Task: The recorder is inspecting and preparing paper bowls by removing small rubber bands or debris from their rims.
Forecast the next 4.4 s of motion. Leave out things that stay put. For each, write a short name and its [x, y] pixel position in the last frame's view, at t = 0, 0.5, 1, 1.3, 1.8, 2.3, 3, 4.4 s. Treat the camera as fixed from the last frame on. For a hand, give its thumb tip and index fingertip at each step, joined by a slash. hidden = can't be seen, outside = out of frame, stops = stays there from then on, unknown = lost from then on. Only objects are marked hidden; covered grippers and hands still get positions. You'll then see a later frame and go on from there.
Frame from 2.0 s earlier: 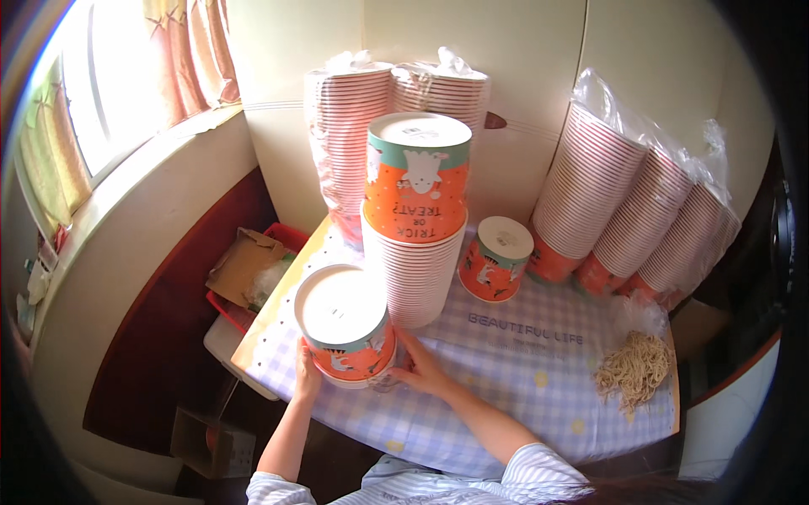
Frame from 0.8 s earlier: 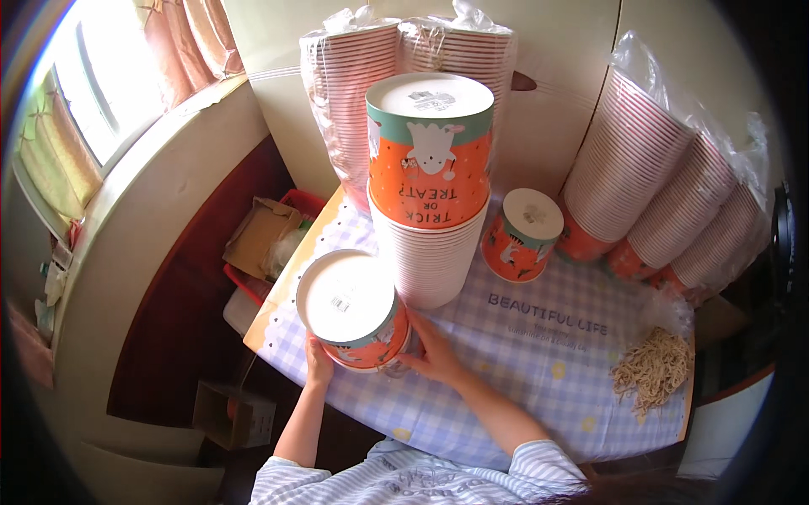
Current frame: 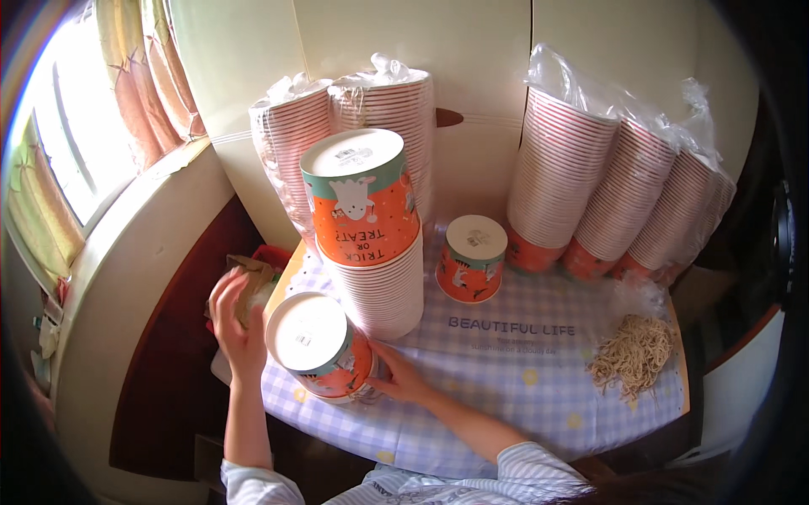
orange Halloween paper bucket: [359, 197] [364, 198] [354, 153] [425, 137] [497, 327] [510, 323] [503, 325] [529, 335]
left hand: [259, 303]/[243, 278] [359, 179]/[344, 170] [329, 130]/[314, 123] [309, 198]/[289, 183] [446, 318]/[461, 314] [449, 333]/[452, 314] [460, 355]/[462, 349] [491, 366]/[490, 356]
right hand: [368, 380]/[370, 340] [373, 369]/[376, 341] [374, 366]/[379, 341] [395, 349]/[403, 329] [553, 344]/[540, 326] [548, 347]/[550, 339] [539, 357]/[547, 343] [499, 363]/[496, 358]

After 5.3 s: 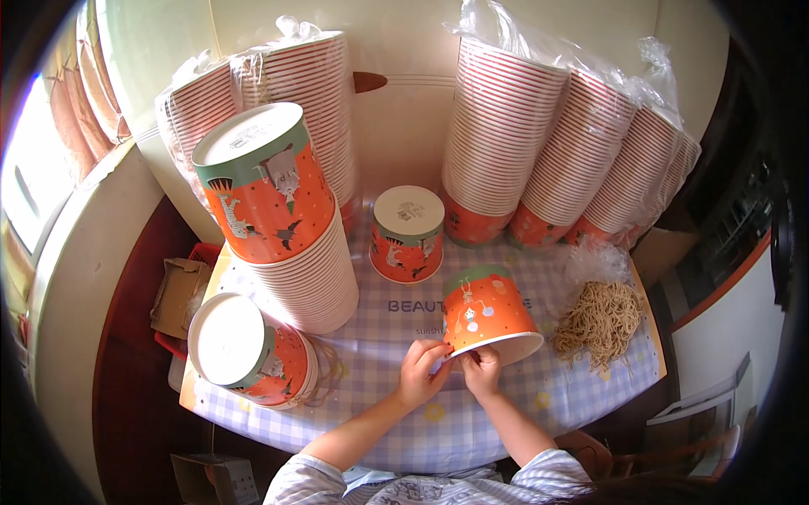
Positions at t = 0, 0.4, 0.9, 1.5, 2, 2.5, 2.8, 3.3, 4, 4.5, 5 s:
orange Halloween paper bucket: [490, 316] [490, 318] [488, 317] [488, 316] [492, 312] [490, 312] [459, 289] [460, 287] [462, 292] [456, 292] [448, 283]
piece of tan twine: hidden hidden hidden hidden hidden hidden hidden hidden hidden [511, 321] [487, 347]
left hand: [450, 359]/[448, 348] [448, 357]/[445, 344] [440, 347]/[437, 336] [438, 346]/[434, 337] [442, 347]/[439, 337] [440, 341]/[435, 333] [416, 323]/[409, 322] [415, 318]/[407, 314] [411, 320]/[397, 308] [491, 338]/[482, 313] [469, 338]/[464, 328]
right hand: [456, 350]/[457, 346] [451, 352]/[454, 344] [451, 344]/[452, 335] [442, 339]/[443, 332] [445, 337]/[448, 331] [445, 335]/[449, 333] [441, 361]/[446, 357] [529, 335]/[527, 329] [546, 313]/[548, 311] [513, 321]/[514, 317] [492, 346]/[494, 343]

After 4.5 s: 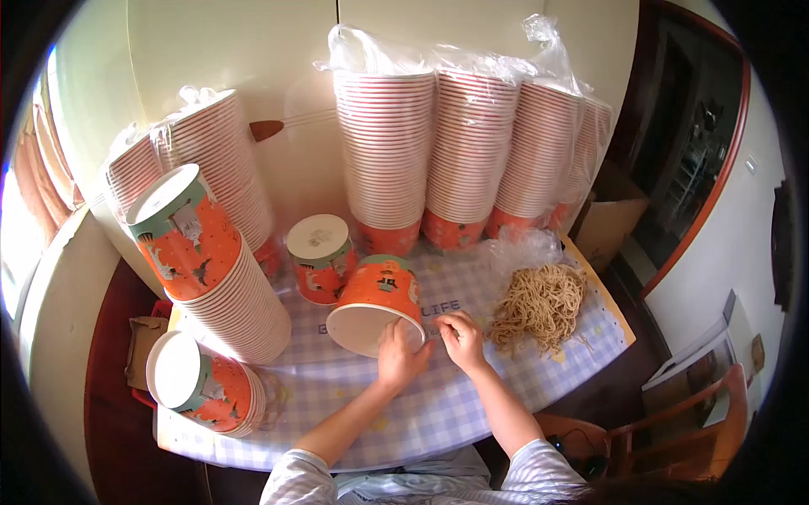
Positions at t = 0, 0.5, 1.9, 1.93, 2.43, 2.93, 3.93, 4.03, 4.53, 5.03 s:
orange Halloween paper bucket: [378, 306] [364, 298] [374, 296] [374, 295] [378, 296] [379, 296] [382, 297] [382, 297] [382, 302] [339, 336]
piece of tan twine: [436, 323] [413, 352] [412, 335] [412, 336] [415, 335] [415, 334] [418, 335] [418, 336] [423, 333] [389, 328]
left hand: [424, 343]/[407, 321] [398, 347]/[387, 337] [406, 343]/[400, 331] [406, 343]/[400, 331] [407, 348]/[401, 333] [409, 345]/[403, 333] [405, 341]/[408, 335] [406, 341]/[410, 335] [417, 340]/[417, 335] [378, 341]/[375, 339]
right hand: [439, 323]/[438, 318] [418, 349]/[418, 346] [422, 336]/[421, 331] [421, 336]/[420, 332] [420, 337]/[422, 331] [421, 336]/[422, 332] [420, 339]/[422, 334] [421, 339]/[423, 335] [420, 333]/[428, 334] [391, 324]/[395, 334]

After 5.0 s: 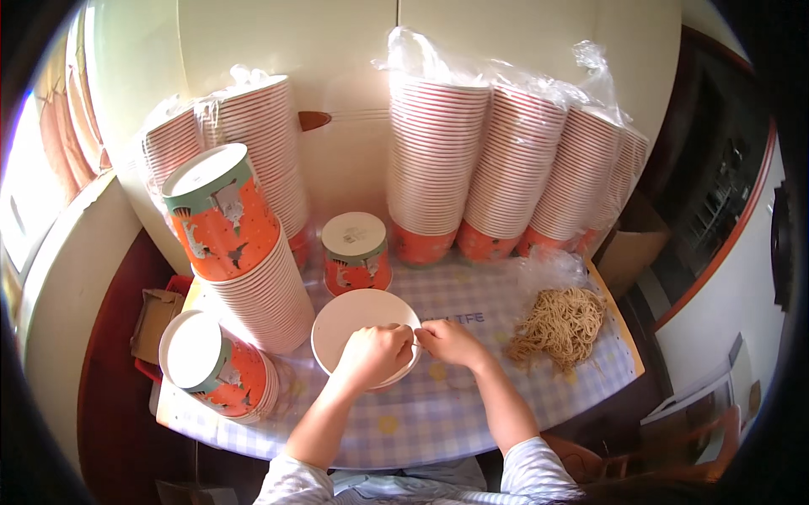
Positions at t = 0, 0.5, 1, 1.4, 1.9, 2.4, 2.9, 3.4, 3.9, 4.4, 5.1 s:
piece of tan twine: [415, 333] [424, 340] [429, 346] [425, 343] [428, 338] [420, 335] [416, 340] [411, 336] stops
left hand: [403, 345]/[400, 343] [415, 349]/[415, 347] [423, 350]/[423, 343] [421, 352]/[422, 341] [424, 348]/[425, 335] [418, 349]/[416, 345] [409, 341]/[403, 341] [408, 344]/[398, 339] [407, 343]/[396, 334] [401, 345]/[398, 342] [409, 342]/[406, 336]
right hand: [417, 330]/[419, 340] [423, 343]/[428, 353] [435, 353]/[434, 350] [430, 346]/[432, 342] [433, 341]/[432, 333] [432, 342]/[426, 335] [429, 354]/[429, 350] [412, 347]/[415, 337] [414, 342]/[417, 337] stops

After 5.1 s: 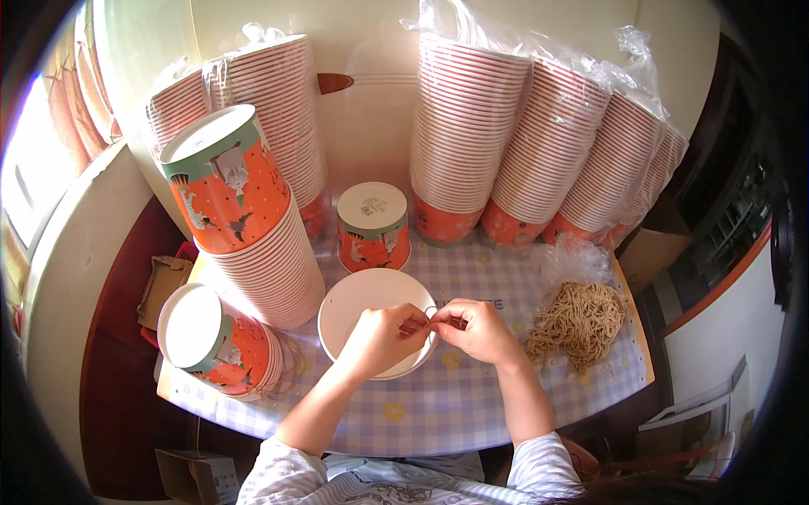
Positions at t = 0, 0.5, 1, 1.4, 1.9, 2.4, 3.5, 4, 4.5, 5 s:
piece of tan twine: [431, 317] [431, 318] [433, 330] stops
left hand: [425, 329]/[422, 322] [423, 329]/[419, 321] [425, 332]/[421, 327] [427, 334]/[423, 333] [428, 337]/[428, 341] [428, 331]/[429, 333] [427, 327]/[432, 331] stops
right hand: [435, 326]/[431, 321] [433, 329]/[431, 320] [435, 332]/[435, 322] [438, 335]/[440, 327] [447, 343]/[449, 329] [435, 342]/[443, 333] stops

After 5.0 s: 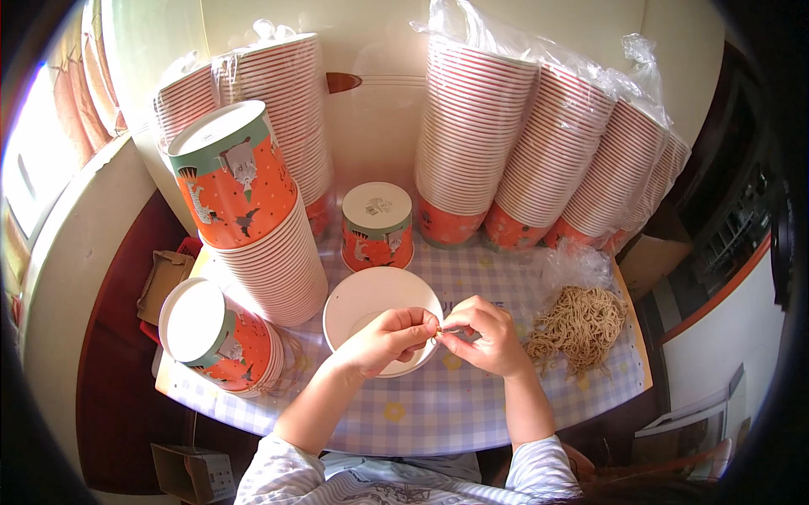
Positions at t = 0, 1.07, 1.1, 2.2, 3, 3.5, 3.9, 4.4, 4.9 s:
piece of tan twine: [440, 331] [443, 323] [442, 323] [432, 323] [436, 330] [453, 337] [444, 394] [395, 414] [396, 413]
left hand: [432, 323]/[439, 332] [433, 330]/[429, 326] [431, 330]/[427, 327] [417, 311]/[414, 308] [422, 319]/[417, 312] [436, 358]/[429, 334] [380, 383]/[385, 370] [375, 425]/[373, 415] [393, 431]/[393, 430]
right hand: [439, 336]/[447, 328] [447, 320]/[450, 315] [446, 321]/[449, 316] [447, 330]/[450, 326] [447, 339]/[453, 337] [475, 343]/[476, 342] [436, 413]/[435, 410] [390, 439]/[384, 437] [392, 438]/[393, 434]

